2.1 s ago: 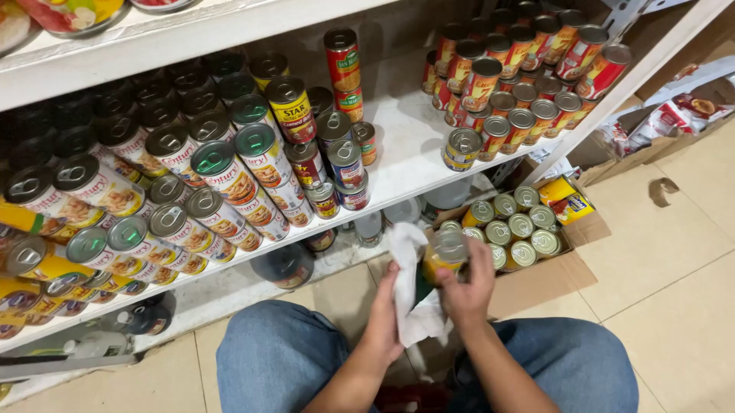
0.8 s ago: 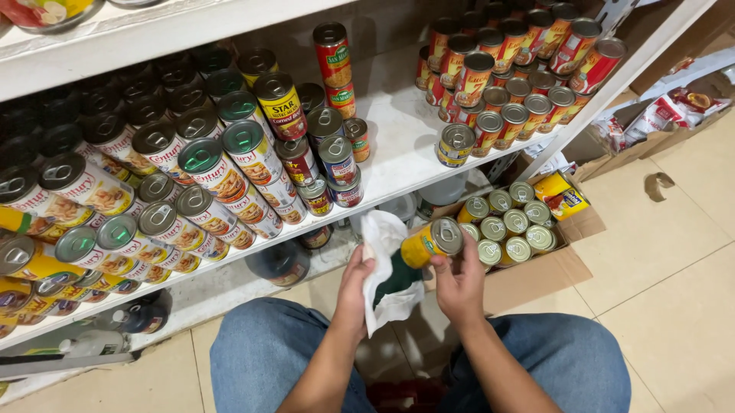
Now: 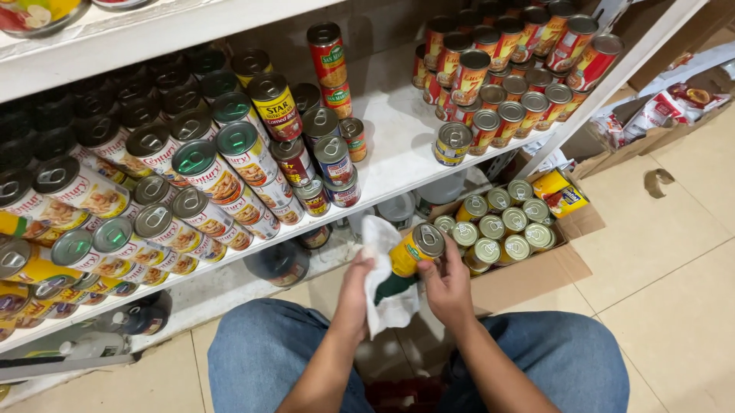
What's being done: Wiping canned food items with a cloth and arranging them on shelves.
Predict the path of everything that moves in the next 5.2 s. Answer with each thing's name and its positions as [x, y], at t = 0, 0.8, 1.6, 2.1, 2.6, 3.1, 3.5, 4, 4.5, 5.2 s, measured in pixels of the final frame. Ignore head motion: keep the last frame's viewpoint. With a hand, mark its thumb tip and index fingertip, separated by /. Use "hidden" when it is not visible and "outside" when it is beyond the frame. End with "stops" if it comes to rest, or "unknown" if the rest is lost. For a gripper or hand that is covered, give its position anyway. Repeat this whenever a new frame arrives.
white cloth with green scouring pad: [387, 279] [374, 241] [378, 255] [381, 253] [416, 261] [376, 251] [399, 260] [413, 250] [404, 284] [402, 261]
yellow San Marino can: [416, 250] [394, 278] [400, 277] [403, 280] [430, 254] [402, 276] [422, 274] [422, 266] [422, 258] [436, 242]
left hand: [371, 261]/[383, 244] [359, 258]/[380, 243] [363, 256]/[387, 247] [368, 254]/[371, 232] [408, 278]/[402, 251] [360, 258]/[388, 249] [387, 269]/[384, 246] [410, 274]/[395, 246] [392, 269]/[406, 255] [394, 267]/[387, 246]
right hand: [421, 260]/[430, 231] [402, 273]/[395, 252] [401, 277]/[407, 253] [405, 274]/[406, 246] [414, 273]/[422, 243] [389, 282]/[401, 247] [426, 260]/[418, 239] [417, 271]/[429, 241] [424, 261]/[441, 233] [426, 257]/[444, 219]

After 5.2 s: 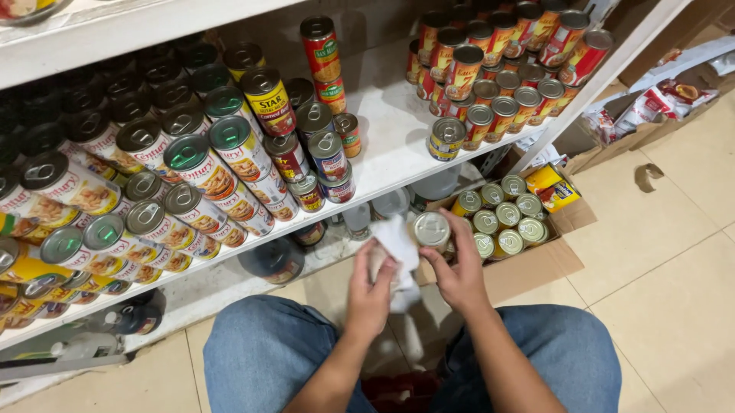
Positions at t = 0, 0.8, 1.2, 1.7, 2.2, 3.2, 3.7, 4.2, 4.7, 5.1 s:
white cloth with green scouring pad: [397, 255] [409, 247] [401, 245] [386, 246] [392, 245] [398, 248] [398, 252] [376, 253] [356, 253] [379, 256]
yellow San Marino can: [432, 235] [423, 244] [418, 248] [391, 153] [365, 146] [355, 155] stops
yellow San Marino can: outside outside outside outside outside outside outside outside [373, 173] [400, 279]
left hand: [389, 261]/[383, 239] [403, 279]/[410, 244] [391, 263]/[390, 234] [377, 256]/[374, 232] [386, 253]/[379, 231] [389, 255]/[384, 235] [387, 255]/[384, 235] unknown
right hand: [421, 250]/[439, 212] [413, 266]/[420, 228] [413, 261]/[418, 224] [398, 159]/[409, 135] [359, 154]/[387, 136] [377, 143]/[378, 138] [396, 100]/[391, 99] outside [365, 197]/[394, 121] [382, 292]/[402, 257]

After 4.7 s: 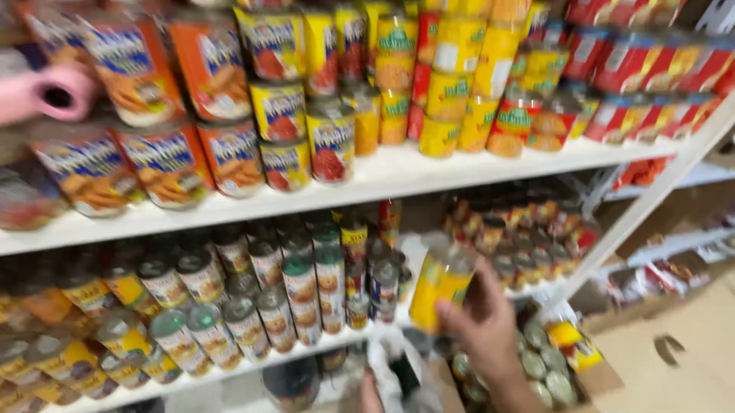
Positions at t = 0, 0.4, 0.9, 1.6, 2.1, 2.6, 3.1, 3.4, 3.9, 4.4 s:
white cloth with green scouring pad: [400, 369] [419, 377] [429, 381] [427, 389] [461, 387] [447, 386] [416, 388] [420, 392] [425, 400] [410, 397]
yellow San Marino can: [440, 289] [436, 409] [446, 408] outside [450, 405] [459, 393] [433, 404] [437, 400] [447, 394] [431, 401]
left hand: [378, 402]/[393, 386] [404, 376]/[431, 370] [422, 387]/[429, 369] [420, 390]/[430, 381] [454, 409]/[448, 376] [448, 399]/[440, 370] [417, 393]/[431, 380] [425, 394]/[437, 387] [429, 412]/[435, 406] [413, 388]/[426, 387]
right hand: [441, 303]/[460, 255] outside/[444, 378] [453, 387]/[453, 364] [462, 394]/[458, 374] [459, 392]/[466, 375] [454, 385]/[458, 364] [453, 386]/[437, 369] [442, 392]/[447, 372] [447, 383]/[454, 374] [432, 393]/[437, 373]

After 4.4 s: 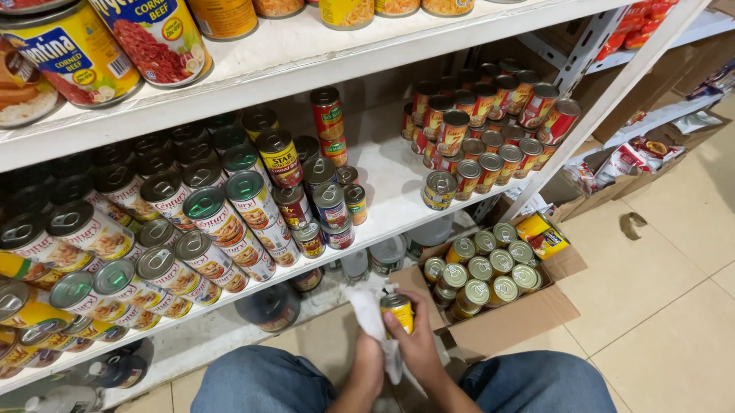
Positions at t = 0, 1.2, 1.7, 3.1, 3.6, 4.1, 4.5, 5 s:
white cloth with green scouring pad: [372, 318] [376, 318] [368, 308] [367, 306] [380, 306] [396, 318] [382, 315] [368, 305]
left hand: [374, 310]/[388, 306] [387, 320]/[392, 326] [365, 313]/[377, 300] [360, 323]/[373, 310] [374, 311]/[372, 290] [386, 318]/[381, 294] [375, 315]/[378, 302] [376, 316]/[375, 298]
right hand: [389, 316]/[395, 294] [388, 318]/[398, 290] [396, 315]/[390, 290] [386, 332]/[387, 300] [410, 318]/[414, 283] [412, 310]/[405, 287] [393, 331]/[394, 290] [401, 314]/[396, 293]

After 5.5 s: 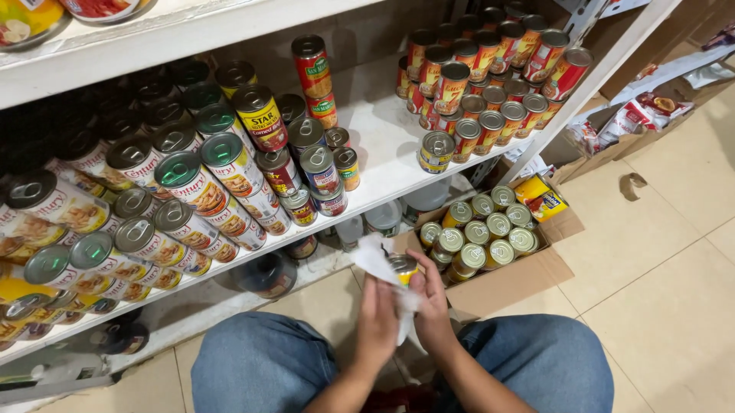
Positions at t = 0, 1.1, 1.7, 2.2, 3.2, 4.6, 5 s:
white cloth with green scouring pad: [385, 276] [411, 224] [381, 244] [382, 260] [380, 265] [393, 288] [381, 270]
yellow San Marino can: [403, 273] [426, 209] [425, 234] [420, 232] [431, 231] [424, 238] [433, 235]
left hand: [383, 281]/[388, 262] [412, 243]/[395, 204] [373, 247]/[383, 222] [356, 256]/[380, 238] [352, 260]/[378, 245] [410, 294]/[384, 256] [395, 278]/[374, 261]
right hand: [413, 274]/[408, 253] [414, 224]/[436, 190] [444, 236]/[447, 208] [416, 242]/[451, 199] [433, 241]/[442, 207] [448, 215]/[418, 218] [460, 214]/[434, 215]

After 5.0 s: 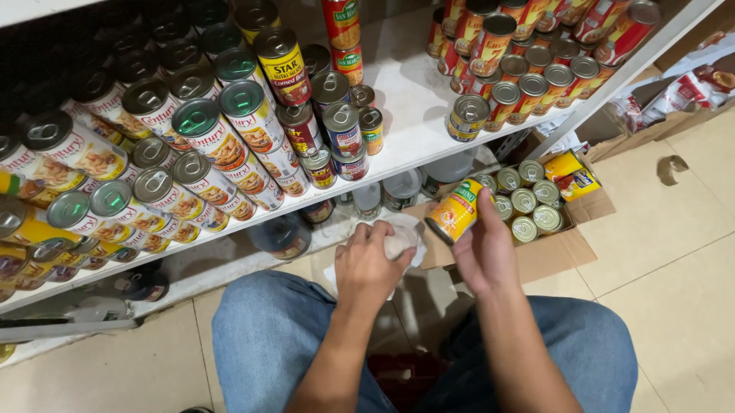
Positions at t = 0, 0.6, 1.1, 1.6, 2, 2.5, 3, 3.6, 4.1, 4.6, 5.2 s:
white cloth with green scouring pad: [397, 243] [412, 238] [421, 245] [416, 236] [414, 244] [414, 246] [398, 229] [396, 231] [388, 233] [404, 237] [390, 267]
yellow San Marino can: [455, 211] [444, 216] [442, 216] [440, 217] [439, 217] [438, 219] [439, 212] [424, 224] [408, 234] [414, 229] [441, 220]
left hand: [411, 252]/[391, 234] [411, 252]/[411, 226] [444, 254]/[414, 221] [419, 252]/[417, 224] [421, 259]/[422, 233] [422, 263]/[418, 239] [402, 244]/[398, 218] [395, 258]/[400, 230] [386, 248]/[387, 222] [406, 253]/[410, 227] [399, 237]/[399, 228]
right hand: [487, 189]/[458, 189] [476, 203]/[434, 205] [473, 207]/[426, 209] [473, 201]/[438, 203] [470, 203]/[439, 204] [469, 201]/[440, 203] [425, 231]/[443, 191] [414, 248]/[419, 205] [406, 259]/[403, 217] [412, 253]/[408, 210] [474, 209]/[444, 187]

